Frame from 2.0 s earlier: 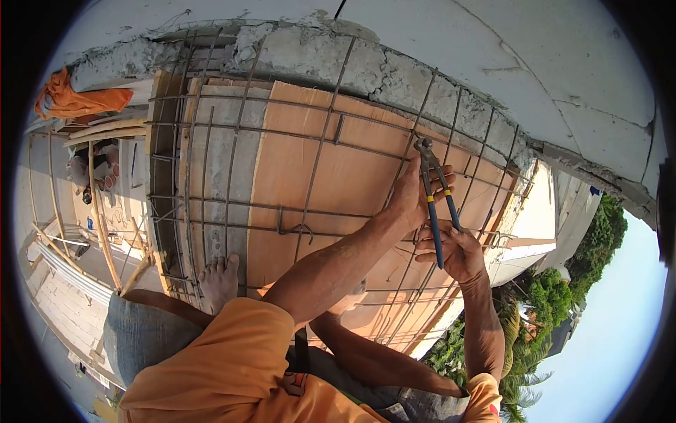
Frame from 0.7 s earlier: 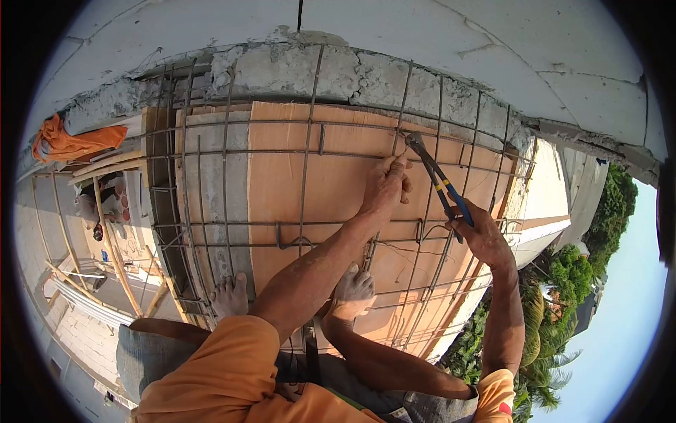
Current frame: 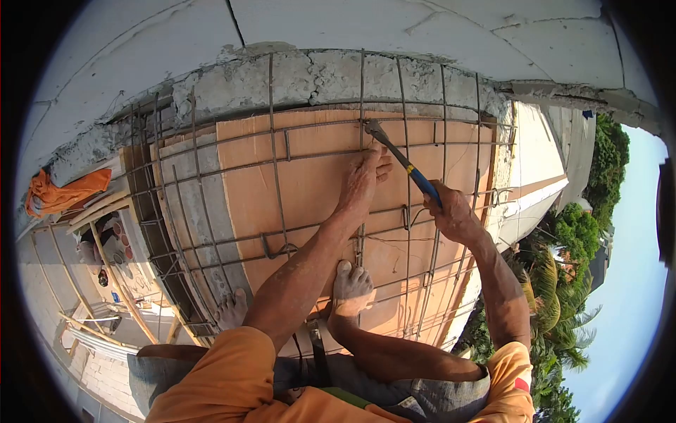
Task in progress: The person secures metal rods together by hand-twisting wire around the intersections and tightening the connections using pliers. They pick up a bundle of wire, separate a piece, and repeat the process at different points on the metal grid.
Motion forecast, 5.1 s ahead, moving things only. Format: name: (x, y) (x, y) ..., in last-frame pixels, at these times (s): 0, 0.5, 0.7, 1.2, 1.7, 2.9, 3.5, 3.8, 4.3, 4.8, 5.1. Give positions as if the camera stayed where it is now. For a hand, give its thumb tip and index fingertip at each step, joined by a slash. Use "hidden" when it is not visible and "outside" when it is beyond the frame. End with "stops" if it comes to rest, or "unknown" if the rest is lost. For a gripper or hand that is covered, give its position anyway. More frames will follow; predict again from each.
pliers with blue and yellow handles: (406, 164) (406, 163) (407, 160) (409, 159) (406, 158) (436, 163) (439, 170) (504, 191) (502, 224) (478, 249) (445, 258)
thin strand of tie wire: hidden hidden hidden hidden hidden hidden (402, 262) (402, 262) (394, 251) (419, 172) (454, 193)
left hand: (381, 144)/(390, 154) (412, 127)/(414, 126) (410, 128)/(413, 129) (400, 120)/(409, 133) (397, 123)/(405, 135) (399, 133)/(388, 130) (389, 134)/(388, 133) (373, 244)/(378, 204) (385, 228)/(380, 226) (391, 165)/(395, 166) (422, 189)/(423, 191)
right hand: (428, 195)/(425, 188) (429, 200)/(445, 172) (439, 193)/(445, 177) (422, 195)/(439, 167) (416, 197)/(434, 185) (446, 199)/(436, 196) (460, 235)/(452, 208) (499, 249)/(497, 224) (483, 273)/(485, 256) (470, 297)/(467, 279) (457, 285)/(475, 274)

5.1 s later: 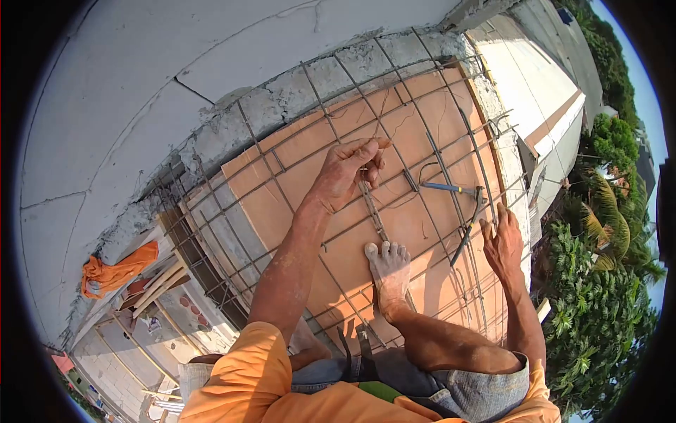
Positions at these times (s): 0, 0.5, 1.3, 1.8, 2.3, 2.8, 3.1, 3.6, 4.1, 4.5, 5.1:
bent piece of tie wire: hidden hidden (405, 205) (411, 211) (383, 177) (426, 146) (460, 122) (524, 77) (457, 82) (440, 88) (416, 91)
thin strand of tie wire: (381, 125) (382, 122) (312, 140) (285, 139) (272, 146) (291, 171) (316, 174) hidden hidden hidden hidden
left hand: (374, 140)/(387, 143) (372, 128)/(392, 131) (324, 135)/(333, 158) (295, 129)/(306, 154) (281, 134)/(291, 157) (308, 155)/(319, 174) (334, 157)/(346, 178) (439, 211)/(447, 231) (380, 69)/(380, 67) (389, 61)/(380, 59) (386, 63)/(383, 61)
right hand: (482, 224)/(496, 207) (417, 201)/(418, 192) (429, 209)/(428, 202) (428, 212)/(426, 209) (438, 187)/(444, 189) (484, 154)/(505, 133) (460, 149)/(452, 150) (515, 79)/(505, 87) (473, 89)/(472, 90) (453, 91)/(450, 91) (432, 89)/(427, 92)

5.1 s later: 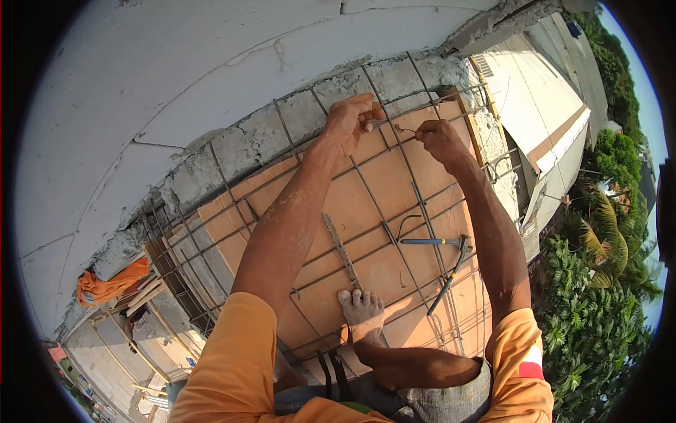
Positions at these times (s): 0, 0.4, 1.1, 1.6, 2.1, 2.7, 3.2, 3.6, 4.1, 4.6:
bent piece of tie wire: (406, 130) (392, 123) (387, 120) (395, 125) (399, 117) (397, 122) (391, 114) (400, 112) (394, 117) (407, 126)
left hand: (370, 102)/(368, 95) (370, 104)/(367, 98) (376, 110)/(373, 107) (383, 111)/(381, 102) (392, 117)/(393, 107) (385, 116)/(386, 111) (384, 120)/(385, 115) (389, 118)/(387, 113) stops
right hand: (423, 132)/(417, 133) (406, 127)/(401, 132) (401, 122)/(400, 128) (414, 127)/(412, 126) (402, 117)/(405, 121) (409, 120)/(408, 124) (394, 111)/(393, 108) (403, 101)/(409, 99) (408, 134)/(405, 123) (443, 282)/(453, 278)

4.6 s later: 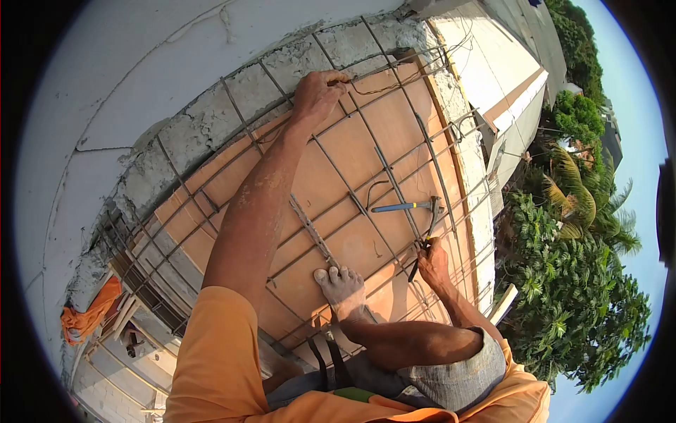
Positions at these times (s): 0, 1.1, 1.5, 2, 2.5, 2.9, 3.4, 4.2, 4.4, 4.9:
pliers with blue and yellow handles: (425, 218) (397, 151) (437, 122) (406, 116) (380, 101) (382, 100) (382, 101) (384, 99) (388, 99) (392, 93)
left hand: (349, 84)/(345, 79) (337, 87)/(336, 77) (382, 123)/(389, 127) (382, 110)/(392, 109) (372, 110)/(384, 111) (381, 109)/(386, 109) (392, 109)/(400, 104) (389, 109)/(399, 105) (394, 110)/(404, 103) (405, 104)/(414, 96)
right hand: (419, 246)/(428, 242) (443, 167)/(440, 166) (482, 128)/(473, 132) (455, 110)/(450, 110) (421, 82)/(419, 87) (406, 83)/(407, 72) (395, 98)/(396, 72) (387, 93)/(394, 76) (380, 122)/(400, 84) (397, 110)/(395, 75)

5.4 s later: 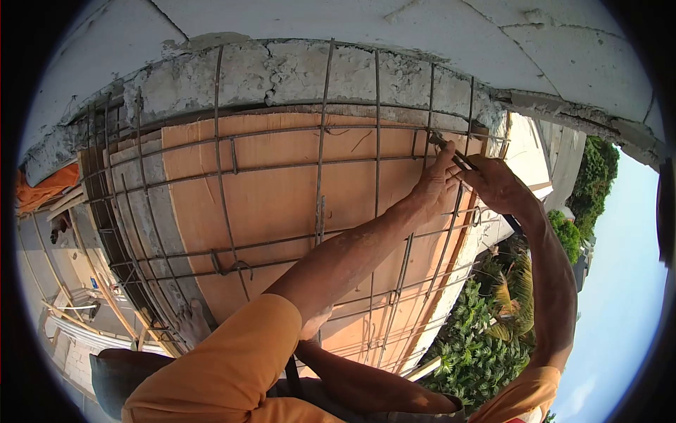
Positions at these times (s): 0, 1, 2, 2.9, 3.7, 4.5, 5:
pliers with blue and yellow handles: (467, 167) (475, 165) (473, 169) (480, 160) (482, 173) (477, 166) (475, 159)
left hand: (446, 140)/(463, 155) (457, 129)/(468, 147) (463, 136)/(471, 152) (466, 123)/(476, 142) (484, 140)/(489, 152) (477, 137)/(481, 149) (474, 134)/(479, 147)
right hand: (469, 168)/(474, 170) (505, 184)/(508, 168) (499, 194)/(501, 194) (508, 183)/(514, 163) (496, 188)/(485, 182) (505, 187)/(505, 198) (500, 183)/(503, 165)

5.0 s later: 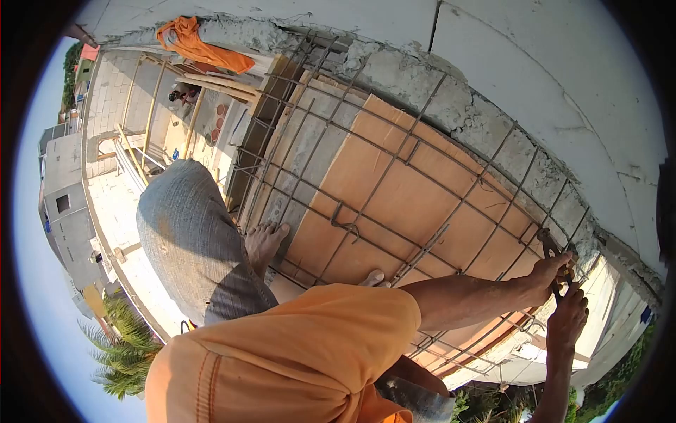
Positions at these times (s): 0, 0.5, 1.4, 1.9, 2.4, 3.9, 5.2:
pliers with blue and yellow handles: (558, 270) (553, 277) (541, 282) (543, 278) (541, 278) (522, 280) (547, 284)
left hand: (568, 249)/(566, 262) (560, 254)/(557, 262) (553, 260)/(550, 264) (550, 252)/(549, 261) (551, 261)/(548, 267) (524, 272)/(525, 268) (523, 243)/(522, 241)
right hand: (563, 300)/(573, 287) (547, 304)/(561, 284) (544, 299)/(535, 295) (544, 316)/(534, 307) (548, 304)/(540, 304) (504, 294)/(507, 289) (538, 291)/(537, 288)

